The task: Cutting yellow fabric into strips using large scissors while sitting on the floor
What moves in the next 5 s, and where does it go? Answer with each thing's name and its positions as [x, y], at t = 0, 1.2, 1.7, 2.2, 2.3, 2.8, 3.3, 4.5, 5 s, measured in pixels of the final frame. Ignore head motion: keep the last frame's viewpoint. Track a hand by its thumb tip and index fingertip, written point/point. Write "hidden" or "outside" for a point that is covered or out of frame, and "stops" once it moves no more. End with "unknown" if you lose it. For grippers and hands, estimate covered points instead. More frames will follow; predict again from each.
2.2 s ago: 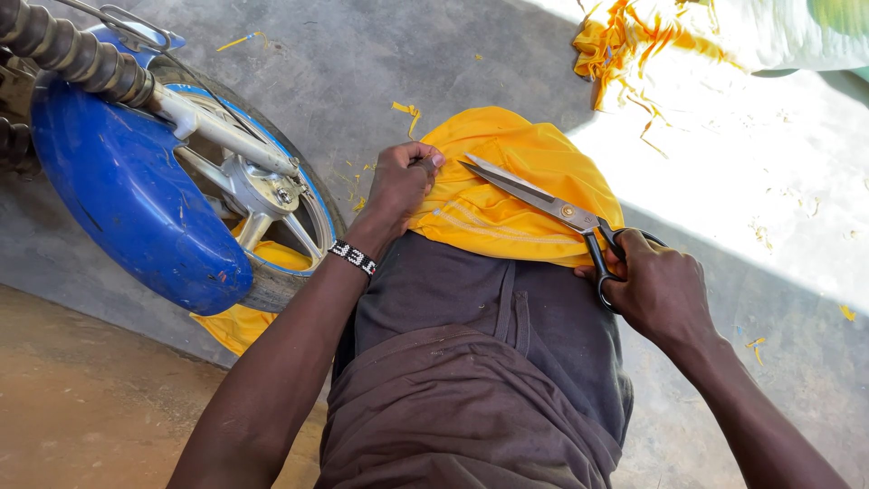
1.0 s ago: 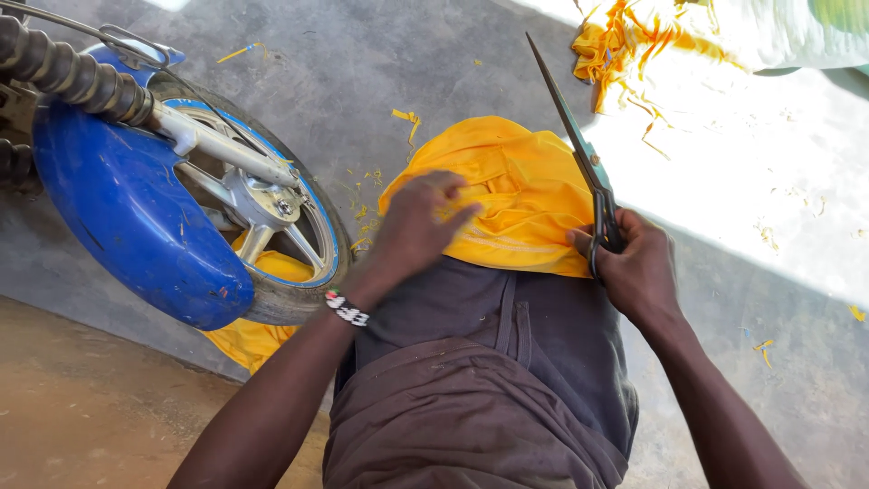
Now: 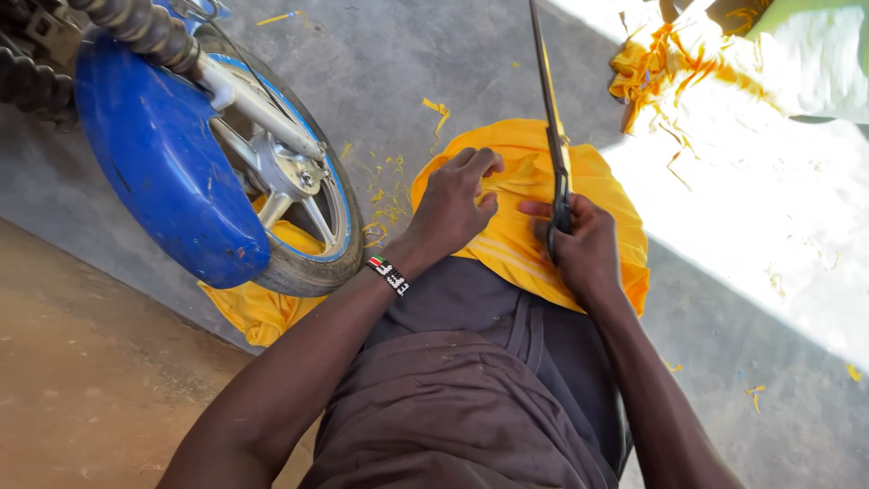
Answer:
large black-handled scissors: [559, 147] [556, 172] [590, 231] [578, 224] [585, 221] [479, 140] [486, 182] [582, 114] [610, 137]
yellow shirt with pale blue stripes: [532, 215] [531, 214] [534, 222] [536, 227] [525, 221] [522, 220] [533, 223] [535, 235] [526, 234]
left hand: [490, 198]/[499, 171] [473, 167]/[479, 177] [478, 162]/[480, 170] [464, 156]/[468, 162] [415, 153]/[419, 137] [440, 267]/[442, 269] [440, 219]/[425, 211] [506, 197]/[509, 137] [500, 134]/[504, 141]
right hand: [526, 225]/[540, 218] [543, 242]/[551, 238] [594, 300]/[645, 288] [602, 283]/[633, 276] [591, 285]/[629, 283] [469, 225]/[492, 216] [473, 252]/[499, 259] [543, 191]/[562, 203] [541, 207]/[568, 221]

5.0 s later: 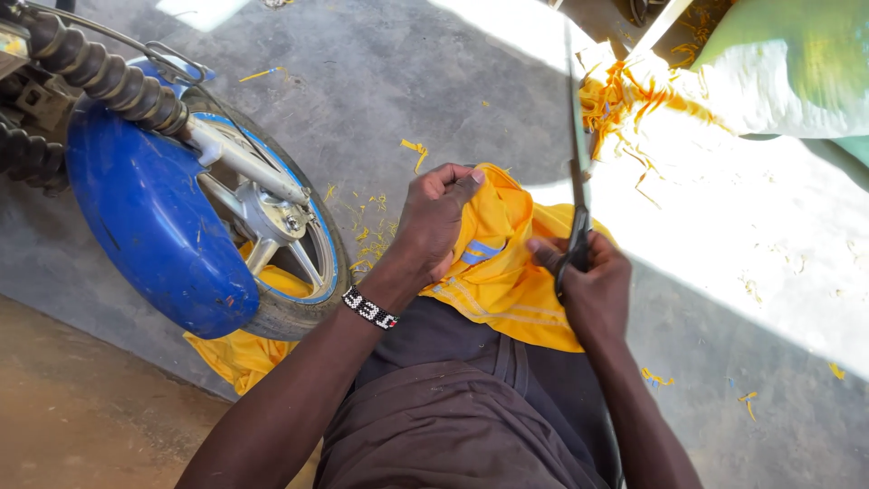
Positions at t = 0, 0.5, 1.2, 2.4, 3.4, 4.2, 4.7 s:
large black-handled scissors: [580, 174] [611, 179] [696, 283] [495, 148] [610, 288] [497, 259] [496, 258]
yellow shirt with pale blue stripes: [513, 265] [507, 259] [587, 317] [532, 283] [550, 261] [532, 258] [538, 261]
left hand: [481, 176]/[485, 182] [448, 187]/[457, 182] [542, 230]/[515, 213] [426, 213]/[420, 214] [463, 231]/[470, 193] [452, 281]/[452, 249] [448, 270]/[451, 245]
right hand: [524, 240]/[551, 251] [551, 252]/[579, 250] [678, 370]/[698, 366] [517, 213]/[525, 199] [592, 351]/[608, 348] [502, 317]/[530, 314] [506, 319]/[531, 314]

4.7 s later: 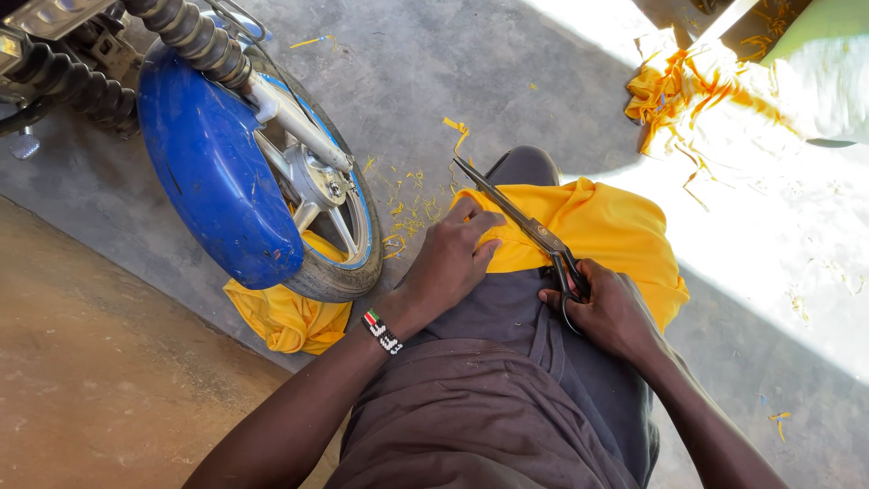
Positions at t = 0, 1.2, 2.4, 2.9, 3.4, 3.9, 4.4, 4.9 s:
large black-handled scissors: [542, 235] [608, 273] [610, 272] [601, 260] [636, 266] [618, 267] [604, 274] [594, 237]
left hand: [494, 240]/[500, 215] [471, 219]/[475, 228] [472, 221]/[478, 228] [467, 224]/[478, 229] [498, 228]/[489, 220] [479, 213]/[483, 219] [461, 203]/[465, 205] [467, 219]/[471, 204]
right hand: [546, 296]/[571, 295] [668, 341]/[694, 337] [648, 344]/[702, 339] [640, 332]/[699, 314] [662, 336]/[728, 333] [641, 337]/[705, 335] [659, 341]/[684, 340] [597, 305]/[651, 317]

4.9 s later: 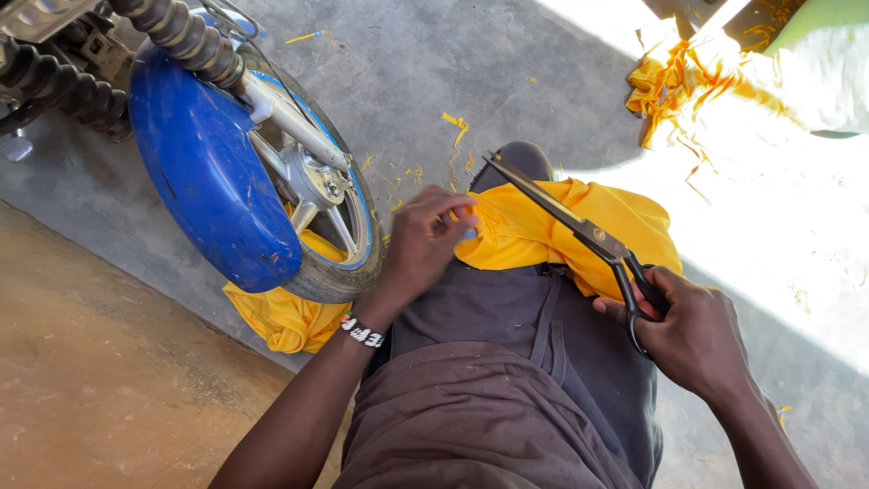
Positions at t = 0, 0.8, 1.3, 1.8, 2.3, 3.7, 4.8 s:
large black-handled scissors: [597, 238] [588, 248] [571, 157] [579, 134] [574, 137] [610, 251] [624, 266]
yellow shirt with pale blue stripes: [577, 234] [578, 235] [592, 245] [594, 238] [596, 243] [587, 239] [586, 245]
left hand: [468, 219]/[472, 204] [433, 219]/[417, 205] [501, 244]/[510, 208] [505, 201]/[521, 181] [462, 160]/[462, 156] [476, 216]/[483, 221] [480, 213]/[488, 217]
right hand: [601, 307]/[656, 319] [584, 314]/[631, 326] [532, 248]/[556, 250] [545, 201]/[559, 210] [543, 200]/[555, 209] [622, 324]/[680, 316] [646, 340]/[715, 336]

